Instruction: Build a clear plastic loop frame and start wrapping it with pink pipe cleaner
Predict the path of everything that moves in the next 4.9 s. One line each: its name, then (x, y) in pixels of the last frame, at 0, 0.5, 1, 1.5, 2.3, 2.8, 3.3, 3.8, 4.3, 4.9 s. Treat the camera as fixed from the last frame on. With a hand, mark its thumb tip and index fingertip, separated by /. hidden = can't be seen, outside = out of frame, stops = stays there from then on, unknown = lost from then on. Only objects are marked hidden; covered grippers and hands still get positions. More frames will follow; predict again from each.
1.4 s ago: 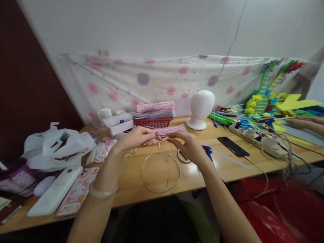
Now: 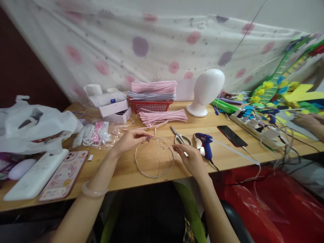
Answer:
left hand: (149, 139)/(152, 137) (148, 142)/(150, 139) (149, 142)/(151, 139) (150, 141)/(152, 138) (150, 142)/(151, 139) (151, 142)/(152, 139) (153, 142)/(153, 138) (154, 139)/(153, 139) (150, 138)/(148, 138) (147, 138)/(146, 137)
right hand: (178, 148)/(172, 148) (177, 149)/(170, 149) (178, 149)/(172, 149) (178, 151)/(173, 150) (179, 151)/(174, 150) (181, 151)/(175, 150) (183, 151)/(177, 150) (183, 152)/(177, 150) (178, 151)/(173, 149) (177, 150)/(171, 148)

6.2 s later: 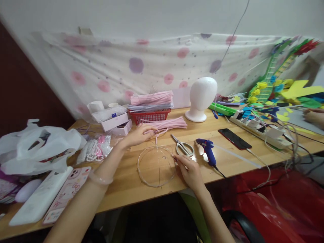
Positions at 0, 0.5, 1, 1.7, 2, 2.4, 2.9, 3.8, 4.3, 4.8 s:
clear plastic loop frame: (157, 166) (157, 162) (157, 162) (156, 164) (157, 164) (157, 165) (157, 163) (156, 159) stops
left hand: (157, 135)/(156, 132) (169, 129)/(164, 138) (137, 149)/(137, 145) (139, 152)/(139, 148) (140, 153)/(140, 149) (141, 154)/(140, 152) (139, 157)/(141, 157) (140, 149)/(142, 149) stops
right hand: (178, 160)/(172, 158) (178, 160)/(172, 158) (177, 161)/(172, 158) (176, 161)/(171, 158) (177, 160)/(172, 159) (178, 162)/(172, 161) (178, 163)/(173, 161) (178, 165)/(171, 157) stops

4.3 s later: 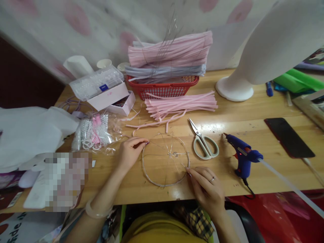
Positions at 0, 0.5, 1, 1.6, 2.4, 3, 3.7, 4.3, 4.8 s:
clear plastic loop frame: (166, 161) (166, 161) (168, 162) (169, 166) (167, 163) (163, 162) (160, 164) (161, 164) (159, 165)
left hand: (145, 142)/(148, 142) (146, 143)/(150, 143) (147, 143)/(150, 144) (137, 153)/(141, 153) (147, 178)/(151, 178) (138, 163)/(142, 162) (134, 155)/(139, 154) (138, 155)/(142, 155) (132, 156)/(138, 155)
right hand: (193, 175)/(185, 168) (193, 176)/(186, 166) (194, 176)/(189, 165) (212, 165)/(207, 156) (190, 141)/(181, 142) (191, 152)/(181, 150) (194, 164)/(182, 157) (194, 166)/(182, 159) (193, 167)/(183, 160)

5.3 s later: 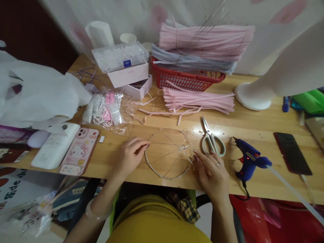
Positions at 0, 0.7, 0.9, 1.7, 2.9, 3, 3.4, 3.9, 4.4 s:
left hand: (146, 145)/(150, 146) (144, 148)/(149, 148) (145, 147)/(149, 148) (138, 151)/(152, 147) (143, 150)/(147, 151) (143, 150)/(146, 151) (145, 151)/(147, 151) (145, 149)/(147, 151) (146, 149)/(148, 150)
right hand: (199, 160)/(193, 153) (199, 161)/(192, 154) (199, 160)/(194, 157) (201, 162)/(196, 160) stops

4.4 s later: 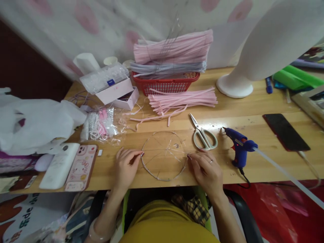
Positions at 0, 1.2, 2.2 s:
left hand: (141, 154)/(143, 155) (139, 152)/(142, 152) (113, 159)/(113, 151)

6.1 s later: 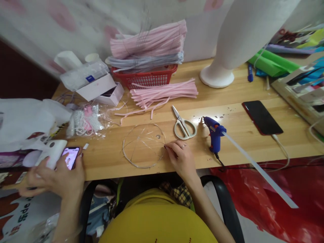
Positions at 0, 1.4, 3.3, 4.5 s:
smartphone in pink cartoon case: hidden (62, 171) (64, 162) hidden

